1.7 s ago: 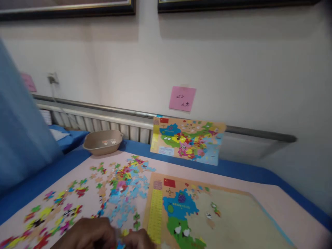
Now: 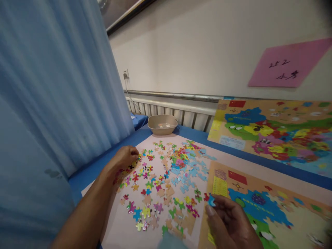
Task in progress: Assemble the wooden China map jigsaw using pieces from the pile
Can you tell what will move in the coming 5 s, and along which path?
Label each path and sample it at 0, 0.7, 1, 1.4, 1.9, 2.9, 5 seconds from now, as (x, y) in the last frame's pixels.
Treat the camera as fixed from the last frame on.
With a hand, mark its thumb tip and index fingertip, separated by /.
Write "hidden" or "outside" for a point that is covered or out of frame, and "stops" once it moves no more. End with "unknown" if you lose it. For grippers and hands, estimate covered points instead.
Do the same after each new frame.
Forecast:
blue jigsaw piece: (211, 201) (208, 201) (205, 202) (203, 203) (202, 205) (195, 204) (192, 206)
left hand: (137, 156)/(138, 157) (147, 173)/(151, 172) (147, 177)/(154, 179) (147, 177)/(151, 177) (148, 177)/(152, 176) (163, 175)/(163, 172) (164, 174)/(164, 170)
right hand: (207, 202)/(211, 199) (203, 203)/(207, 201) (202, 204)/(205, 201) (200, 204)/(202, 201) (199, 204)/(200, 199) (196, 206)/(195, 201) (192, 210)/(191, 203)

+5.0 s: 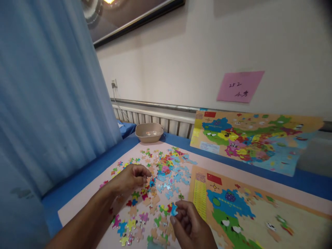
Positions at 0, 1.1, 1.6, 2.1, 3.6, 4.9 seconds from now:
blue jigsaw piece: (174, 210) (156, 202) (155, 203) hidden (162, 190) (164, 188)
tan jigsaw piece: (148, 180) (150, 181) (153, 184) (160, 193) (165, 195) (167, 193)
left hand: (148, 181)/(149, 178) (152, 184)/(149, 177) (156, 184)/(152, 181) (164, 187)/(157, 185) (165, 190)/(156, 198) (166, 189)/(161, 191)
right hand: (173, 213)/(173, 207) (154, 210)/(157, 200) (158, 209)/(156, 200) (163, 195)/(158, 195) (168, 198)/(166, 192) (169, 192)/(166, 194)

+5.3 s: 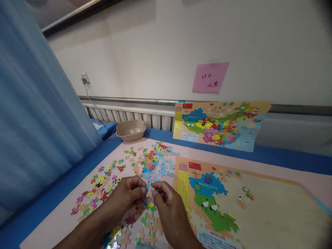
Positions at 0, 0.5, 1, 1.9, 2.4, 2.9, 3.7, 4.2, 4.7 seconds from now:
blue jigsaw piece: (148, 187) (146, 191) (147, 190) (147, 188) (146, 189) (149, 194) (147, 196) stops
left hand: (150, 188)/(145, 192) (150, 188)/(144, 194) (151, 190)/(147, 189) (149, 188)/(148, 183) (149, 189)/(148, 183) (150, 191)/(147, 188) (149, 192)/(145, 195) (147, 192)/(143, 195) (146, 192)/(142, 195)
right hand: (153, 189)/(149, 189) (153, 193)/(148, 189) (154, 193)/(149, 189) (153, 188)/(150, 192) (154, 187)/(151, 189) (157, 192)/(153, 190) (155, 188)/(153, 191) (158, 185)/(155, 189) (154, 198)/(150, 192)

